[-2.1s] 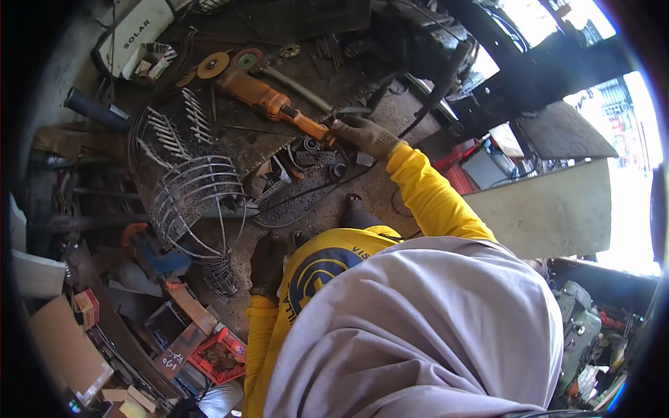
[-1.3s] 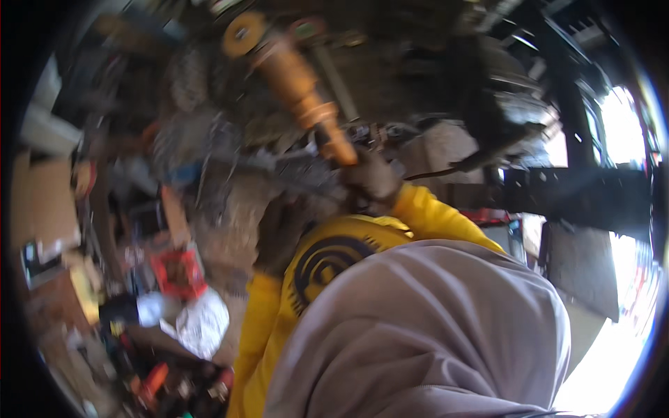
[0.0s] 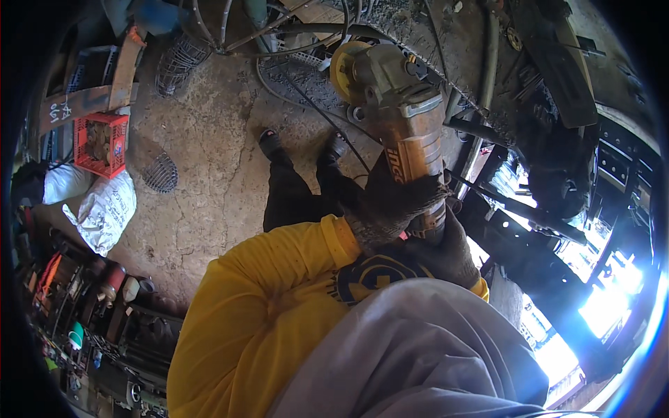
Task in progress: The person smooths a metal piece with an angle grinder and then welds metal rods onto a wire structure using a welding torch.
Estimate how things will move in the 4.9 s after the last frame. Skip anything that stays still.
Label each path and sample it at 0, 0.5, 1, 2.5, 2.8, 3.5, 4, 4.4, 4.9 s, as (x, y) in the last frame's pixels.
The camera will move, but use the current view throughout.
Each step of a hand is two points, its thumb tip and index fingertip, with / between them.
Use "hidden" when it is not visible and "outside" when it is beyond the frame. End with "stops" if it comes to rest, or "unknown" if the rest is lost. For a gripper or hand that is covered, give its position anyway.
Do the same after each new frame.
orange angle grinder: (410, 141) (415, 135) (418, 134) (422, 136) (423, 135) (425, 131) (422, 132) (418, 127) (435, 147)
left hand: (437, 182)/(428, 153) (446, 179)/(430, 148) (449, 184)/(429, 146) (451, 180)/(435, 145) (441, 174)/(439, 148) (450, 168)/(448, 148) (446, 172)/(439, 142) (452, 162)/(443, 140) (463, 197)/(453, 163)
right hand: (406, 247)/(418, 195) (412, 238)/(419, 197) (419, 237)/(429, 192) (420, 232)/(431, 192) (420, 232)/(432, 190) (422, 229)/(435, 188) (424, 234)/(437, 186) (425, 227)/(435, 178) (429, 239)/(440, 202)

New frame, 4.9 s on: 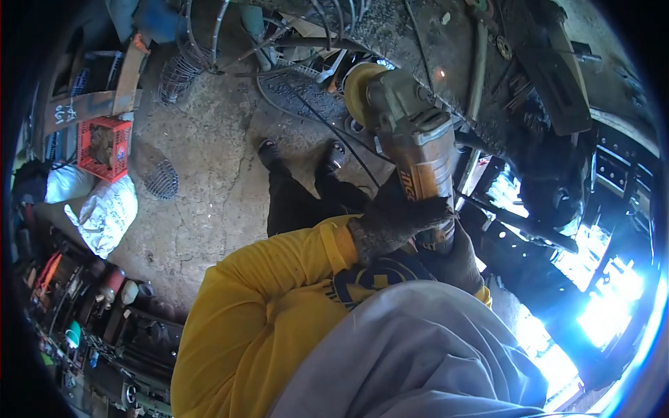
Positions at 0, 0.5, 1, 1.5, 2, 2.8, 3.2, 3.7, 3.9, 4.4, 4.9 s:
orange angle grinder: (421, 159) (410, 172) (254, 185) (186, 157) (180, 132) (190, 137) (189, 134) (190, 140) (190, 141) (188, 136) (186, 130)
left hand: (446, 208)/(438, 175) (397, 248)/(412, 209) (233, 284)/(264, 232) (156, 236)/(196, 197) (116, 171)/(171, 159) (122, 162)/(178, 157) (116, 150)/(172, 151) (119, 156)/(175, 155) (119, 157)/(173, 153) (120, 158)/(173, 155) (116, 151)/(167, 152)
right hand: (416, 250)/(427, 213) (368, 275)/(389, 235) (235, 295)/(260, 258) (142, 252)/(182, 230) (106, 208)/(147, 203) (106, 191)/(147, 199) (106, 190)/(149, 201) (106, 193)/(146, 204) (105, 195)/(146, 210) (102, 185)/(145, 199) (101, 183)/(147, 199)

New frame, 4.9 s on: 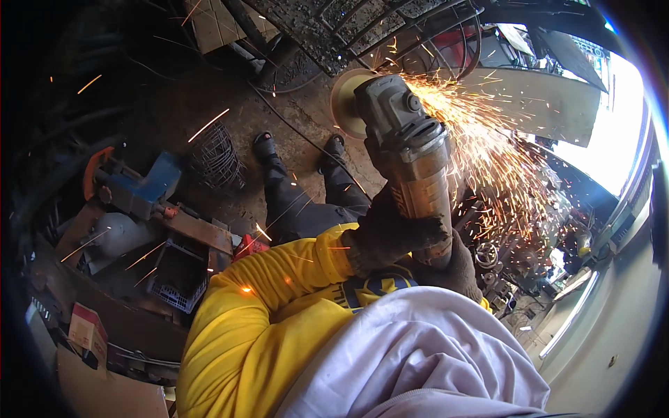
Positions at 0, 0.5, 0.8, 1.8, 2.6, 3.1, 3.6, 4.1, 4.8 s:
orange angle grinder: (414, 167) (413, 168) (410, 189) (517, 105) outside outside outside outside outside
left hand: (440, 229)/(439, 187) (442, 232)/(441, 185) (439, 254)/(441, 199) (523, 145)/(508, 112) (318, 219)/(304, 216) (307, 183)/(301, 173) (337, 184)/(331, 171) (320, 177)/(305, 174) (311, 195)/(306, 183)
right hand: (407, 262)/(429, 222) (409, 264)/(432, 222) (412, 266)/(431, 221) (472, 173)/(480, 154) (487, 14)/(475, 14) (481, 3)/(469, 3) (485, 4)/(474, 5) (501, 14)/outside (474, 84)/(481, 64)

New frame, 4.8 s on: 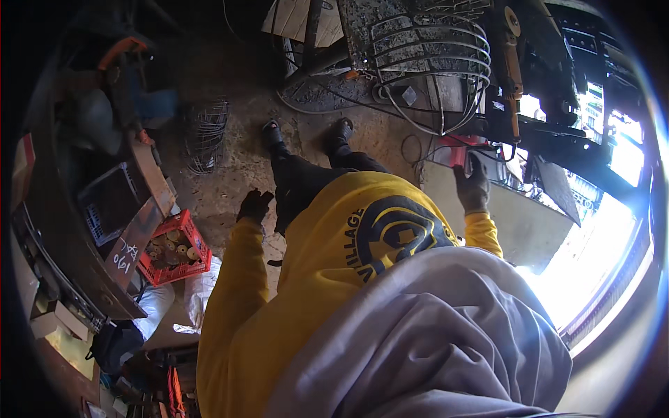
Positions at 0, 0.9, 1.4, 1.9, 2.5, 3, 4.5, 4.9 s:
curved metal rod: hidden hidden hidden hidden hidden outside hidden (496, 88)
left hand: (265, 206)/(267, 193) (260, 160)/(259, 161) (248, 34)/(244, 37) outside outside outside outside (421, 108)/(412, 96)
right hand: (458, 166)/(472, 153) (408, 186)/(409, 183) (388, 193)/(385, 194) (379, 203)/(377, 202) (379, 199)/(375, 198) (384, 203)/(380, 203) (382, 193)/(380, 192) (514, 160)/(499, 129)

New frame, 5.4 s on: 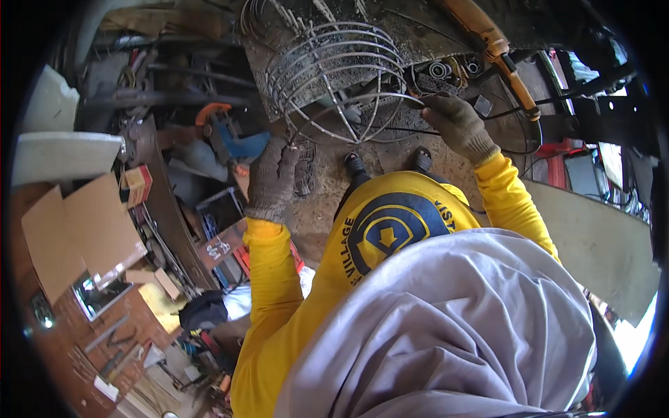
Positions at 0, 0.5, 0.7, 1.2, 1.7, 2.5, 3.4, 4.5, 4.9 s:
curved metal rod: (352, 99) (356, 110) (356, 113) (349, 90) (347, 82) (343, 78) (346, 79) stops
left hand: (293, 151)/(290, 146) (304, 152)/(299, 143) (301, 147)/(295, 138) (296, 141)/(295, 133) (278, 137)/(292, 127) (289, 137)/(288, 127) (288, 140)/(292, 130) (297, 136)/(299, 126) (296, 135)/(296, 128)
right hand: (425, 115)/(420, 106) (424, 120)/(419, 109) (423, 113)/(418, 102) (424, 103)/(423, 95) (425, 95)/(425, 86) (436, 84)/(416, 86) (417, 91)/(413, 92) stops

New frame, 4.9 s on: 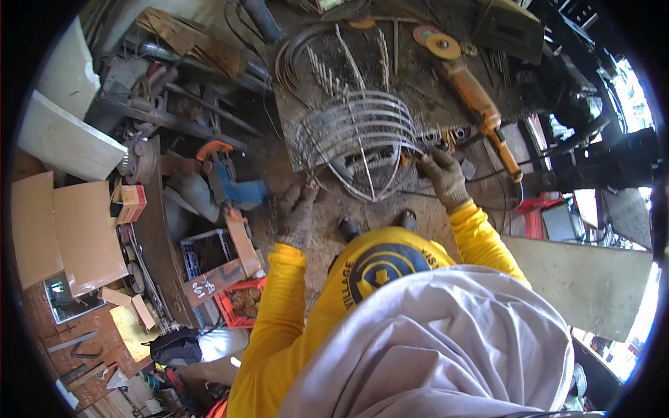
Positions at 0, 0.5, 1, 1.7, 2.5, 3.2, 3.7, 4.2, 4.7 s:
right hand: (424, 156)/(420, 159) (425, 157)/(419, 158) (425, 156)/(419, 157) (427, 154)/(421, 154) (463, 151)/(434, 153) (426, 160)/(422, 158) stops

